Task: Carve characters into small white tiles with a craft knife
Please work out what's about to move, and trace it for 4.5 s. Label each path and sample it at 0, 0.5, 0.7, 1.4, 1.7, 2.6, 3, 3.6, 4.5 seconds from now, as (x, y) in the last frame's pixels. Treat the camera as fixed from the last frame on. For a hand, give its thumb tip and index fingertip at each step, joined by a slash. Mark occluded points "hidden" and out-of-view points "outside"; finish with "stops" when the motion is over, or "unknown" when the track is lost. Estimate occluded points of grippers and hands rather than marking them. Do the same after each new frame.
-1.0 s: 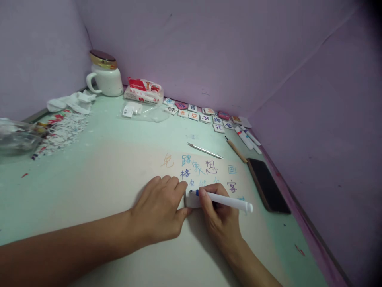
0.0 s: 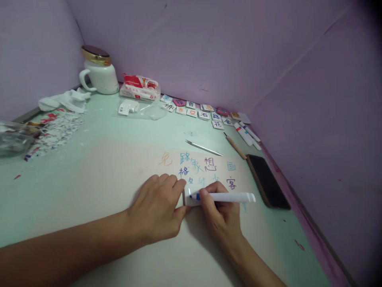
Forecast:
right hand: (203, 188)/(203, 201) (201, 187)/(198, 194) (201, 187)/(199, 194) (204, 186)/(203, 197) (205, 188)/(205, 200) (203, 189)/(202, 198) (202, 188)/(201, 197) (207, 187)/(206, 198) (203, 189)/(203, 200)

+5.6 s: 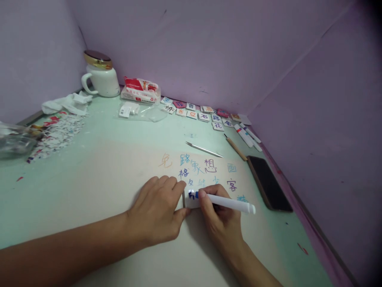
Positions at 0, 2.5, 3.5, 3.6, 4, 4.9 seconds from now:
white marker with blue tip: (223, 202) (233, 209) (226, 208) (226, 206) (229, 204) (226, 205)
right hand: (202, 191)/(199, 199) (205, 196)/(205, 208) (203, 197)/(202, 208) (204, 195)/(203, 206) (207, 192)/(206, 203) (204, 195)/(205, 206)

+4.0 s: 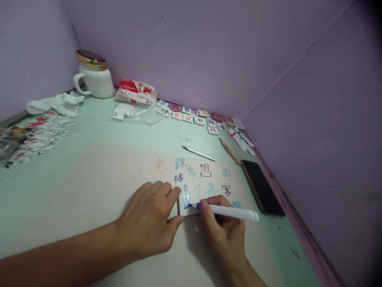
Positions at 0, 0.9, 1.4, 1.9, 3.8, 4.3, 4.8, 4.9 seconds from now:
left hand: (176, 214)/(177, 202) (176, 213)/(178, 199) (176, 213)/(178, 199) (176, 212)/(178, 200) (179, 220)/(179, 200) (177, 215)/(179, 198) (176, 211)/(179, 195) (176, 210)/(180, 194)

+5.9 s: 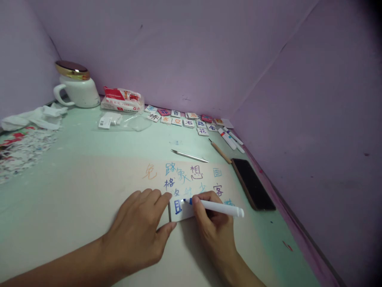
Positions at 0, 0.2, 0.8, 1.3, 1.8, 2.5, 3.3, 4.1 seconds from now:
white marker with blue tip: (214, 206) (214, 206) (217, 209) (218, 209) (213, 210) (213, 212) (214, 213) (230, 200)
right hand: (195, 197)/(193, 206) (195, 197)/(193, 206) (197, 201)/(197, 213) (198, 199)/(196, 210) (192, 200)/(189, 206) (192, 201)/(192, 212) (192, 203)/(193, 215) (214, 188)/(213, 198)

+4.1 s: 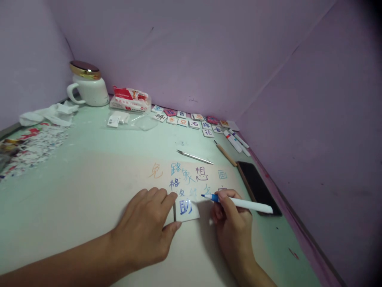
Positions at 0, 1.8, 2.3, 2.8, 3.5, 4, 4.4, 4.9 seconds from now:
white marker with blue tip: (237, 203) hidden hidden (228, 197) (221, 196) stops

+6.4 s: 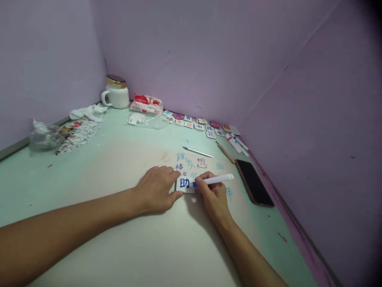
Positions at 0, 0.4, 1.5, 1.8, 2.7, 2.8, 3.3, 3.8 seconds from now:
white marker with blue tip: (210, 181) (210, 181) (224, 177) (224, 175) (208, 211) (207, 211) (206, 212) (198, 209)
right hand: (196, 177)/(197, 184) (197, 177)/(198, 185) (212, 171)/(212, 178) (213, 167)/(211, 175) (198, 209)/(194, 196) (198, 209)/(194, 196) (200, 204)/(192, 196) (195, 205)/(188, 195)

